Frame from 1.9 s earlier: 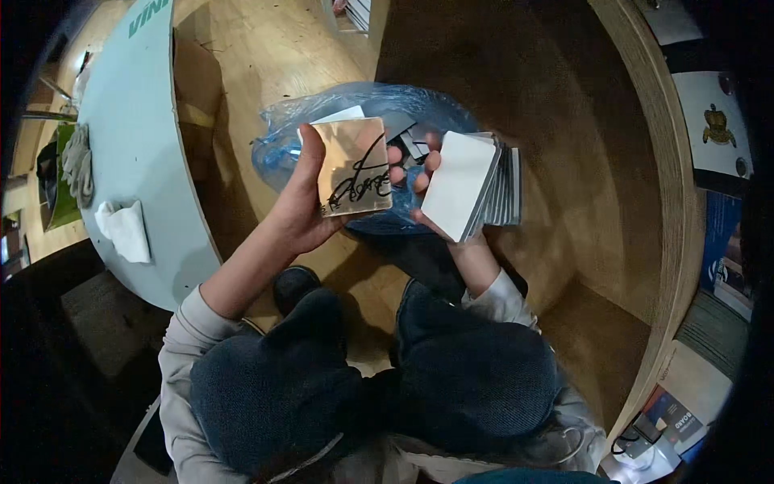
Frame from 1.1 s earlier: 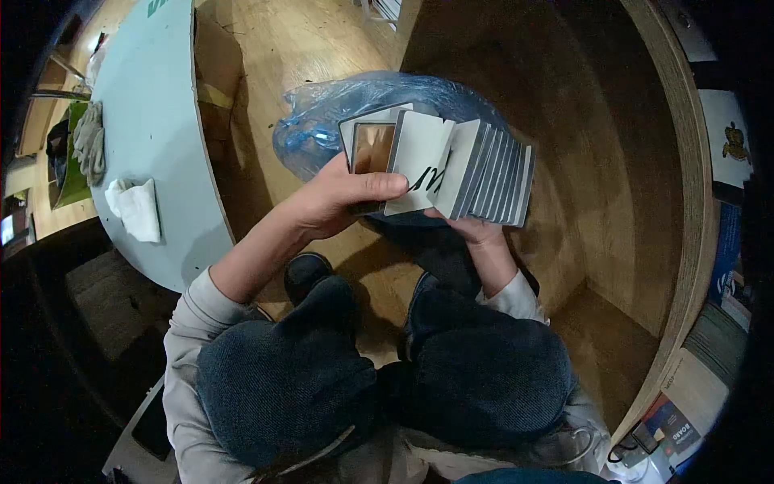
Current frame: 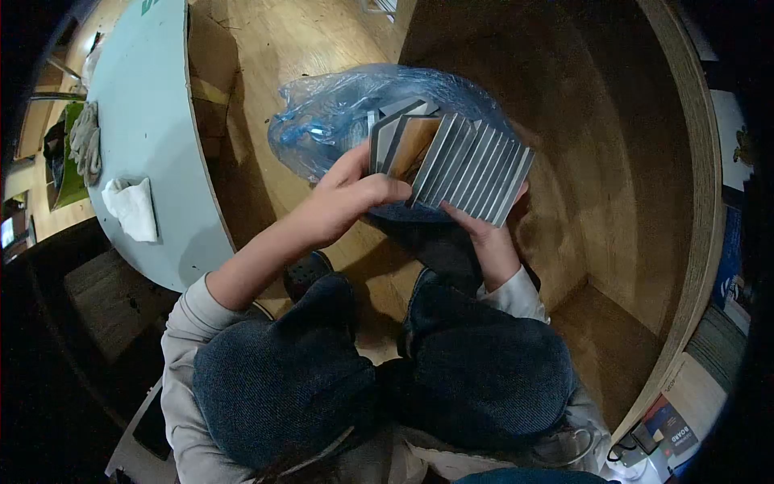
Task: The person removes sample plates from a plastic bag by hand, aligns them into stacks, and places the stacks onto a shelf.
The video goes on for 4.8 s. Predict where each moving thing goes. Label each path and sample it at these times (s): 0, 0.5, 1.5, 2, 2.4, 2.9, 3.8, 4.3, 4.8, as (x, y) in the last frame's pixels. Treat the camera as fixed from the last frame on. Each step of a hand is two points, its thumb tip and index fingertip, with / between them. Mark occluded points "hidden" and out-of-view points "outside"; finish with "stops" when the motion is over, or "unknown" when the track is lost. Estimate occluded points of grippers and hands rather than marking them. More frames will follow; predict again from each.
thick stack of gray sample plates: (474, 169) (490, 173) (505, 180) (455, 190) (437, 204) (431, 208) (536, 145) (540, 148) (562, 200)
small bunch of plates with gold mirror plate: (402, 145) (427, 165) (408, 151) (388, 165) (379, 171) (415, 158) hidden hidden hidden
left hand: (411, 186)/(411, 147) (441, 222)/(434, 133) (403, 164)/(403, 132) (429, 212)/(408, 147) (414, 187)/(397, 148) (462, 270)/(418, 112) (449, 252)/(440, 133) (449, 251)/(456, 153) unknown

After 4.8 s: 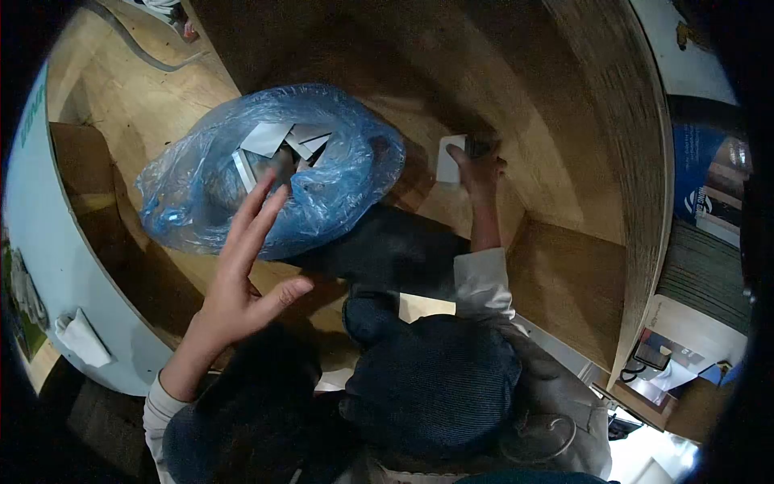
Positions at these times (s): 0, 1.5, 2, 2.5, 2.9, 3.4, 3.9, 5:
blue plastic bag: (273, 172) (293, 186) (293, 174) (294, 176) (291, 183) (271, 192) stops
thick stack of gray sample plates: (462, 157) (454, 189) stops
stack of white and gray sample plates: hidden hidden (335, 166) (339, 149) (353, 157) (335, 187) (336, 201) (315, 200)
right hand: (446, 150)/(486, 135) (338, 159)/(339, 138) (341, 175)/(337, 131) (340, 168)/(342, 132) (364, 154)/(364, 129) (360, 165)/(355, 127) (374, 156)/(366, 139) (350, 164)/(320, 156)

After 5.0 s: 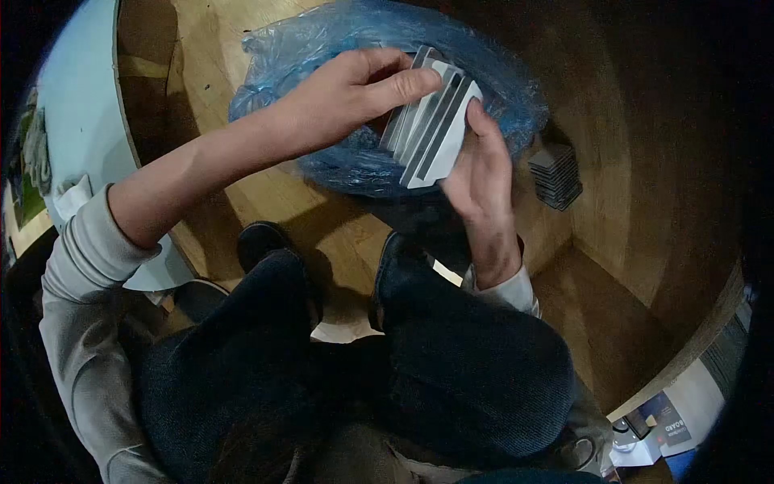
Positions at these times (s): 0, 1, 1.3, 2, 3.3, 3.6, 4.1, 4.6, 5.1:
stack of white and gray sample plates: (431, 119) (339, 39) (340, 48) (346, 60) (281, 18) (315, 12) (297, 25) stops
bunch of beige and white sample plates: hidden (407, 54) (428, 69) (407, 80) hidden hidden hidden hidden hidden
pale gray sample plates: hidden hidden hidden hidden hidden hidden hidden (346, 53) (326, 54)
left hand: (438, 78)/(413, 98) outside/(364, 2) outside/(349, 24) (343, 10)/(365, 40) outside outside outside stops
right hand: (481, 99)/(444, 81) (405, 72)/(419, 31) (442, 62)/(444, 54) (447, 57)/(434, 47) (383, 52)/(381, 35) (362, 79)/(359, 57) (402, 31)/(404, 12) (369, 58)/(350, 32) (345, 52)/(334, 28)

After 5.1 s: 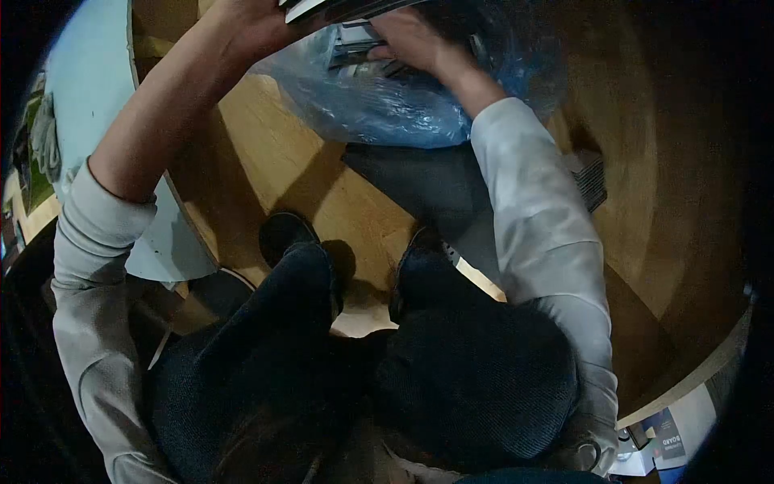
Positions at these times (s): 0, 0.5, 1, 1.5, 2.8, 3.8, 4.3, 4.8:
stack of white and gray sample plates: (339, 8) (345, 14) (349, 6) outside (429, 37) (556, 214) (583, 210) (589, 215)
pale gray sample plates: (357, 42) (427, 48) hidden hidden hidden hidden hidden hidden
left hand: outside outside outside outside outside/(441, 15) (579, 287)/(570, 159) (528, 268)/(529, 194) (528, 247)/(523, 187)
right hand: (377, 41)/(366, 16) (433, 46)/(442, 19) (358, 73)/(348, 51) (363, 74)/(350, 54) (504, 79)/(473, 50) (582, 240)/(560, 212) (588, 207)/(603, 228) (567, 237)/(570, 232)

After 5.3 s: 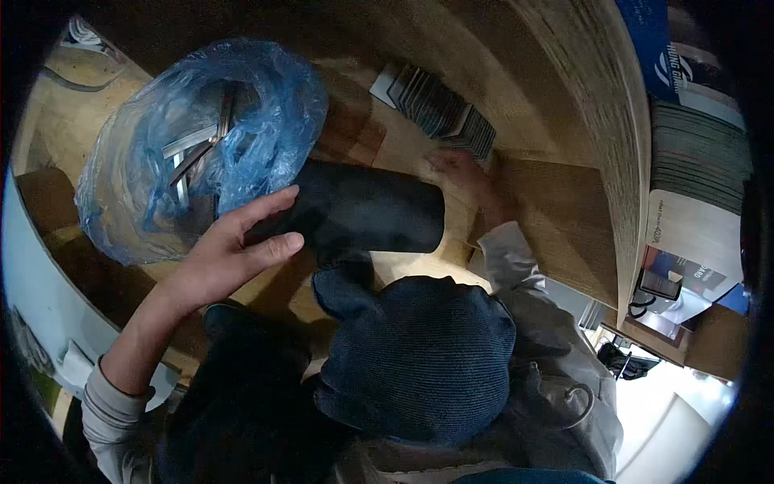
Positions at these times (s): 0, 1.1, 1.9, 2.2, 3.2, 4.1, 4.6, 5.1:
blue plastic bag: (203, 150) (203, 150) (203, 150) (199, 160) (212, 149) (212, 157) (216, 154) (228, 157)
thick stack of gray sample plates: (421, 99) (458, 113) (437, 101) (434, 109) stops
dark sample plate: hidden hidden hidden hidden hidden (243, 143) (483, 166) hidden
left hand: (296, 239)/(296, 192) (425, 100)/(417, 89) (392, 153)/(389, 157) (233, 238)/(227, 198) (158, 179)/(159, 166) (179, 164)/(169, 164) (183, 170)/(171, 164) (210, 179)/(203, 181)
right hand: (438, 149)/(432, 140) (485, 147)/(488, 146) (487, 121)/(487, 108) (216, 133)/(218, 128) (194, 211)/(188, 193) (280, 150)/(276, 138) (503, 155)/(499, 151) (440, 105)/(419, 94)

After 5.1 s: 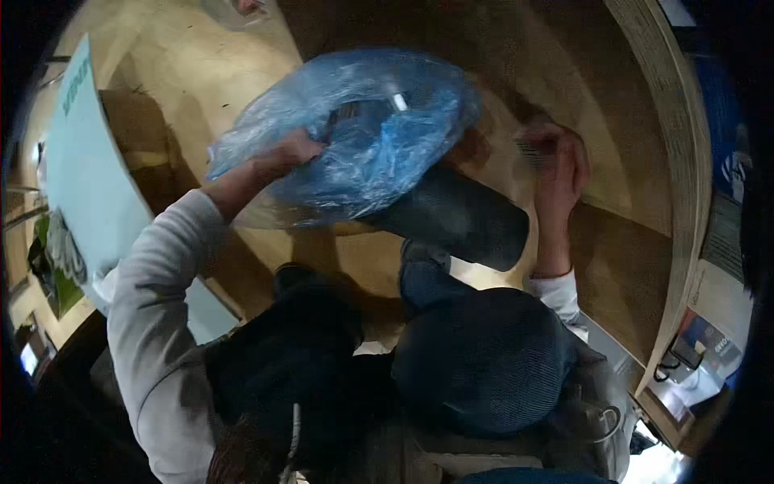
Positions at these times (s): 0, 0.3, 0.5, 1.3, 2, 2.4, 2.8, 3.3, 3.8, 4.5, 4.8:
blue plastic bag: (345, 136) (335, 134) (328, 126) (342, 128) (327, 122) (318, 141) (328, 147) (315, 136) (316, 112) (249, 124) (262, 131)
silver metal trim samples: hidden hidden hidden hidden (302, 109) (303, 155) (348, 200) (262, 129) (258, 134) (242, 123) (348, 156)
copper metal trim samples: hidden hidden hidden hidden hidden hidden (314, 134) (334, 93) (397, 64) (363, 128) (336, 150)
left hand: (325, 150)/(313, 150) (314, 141)/(319, 139) (278, 114)/(287, 113) (325, 147)/(322, 145) (310, 124)/(308, 131) (313, 170)/(306, 169) (333, 217)/(325, 195) (278, 132)/(277, 139) (272, 133)/(256, 126) (249, 114)/(265, 121) (313, 115)/(313, 121)
right hand: (559, 148)/(543, 134) (358, 127)/(356, 118) (382, 96)/(380, 82) (382, 91)/(381, 73) (344, 96)/(338, 80) (340, 81)/(342, 68) (307, 134)/(307, 116) (327, 93)/(330, 104) (366, 34)/(361, 42) (339, 94)/(325, 109) (336, 103)/(319, 115)

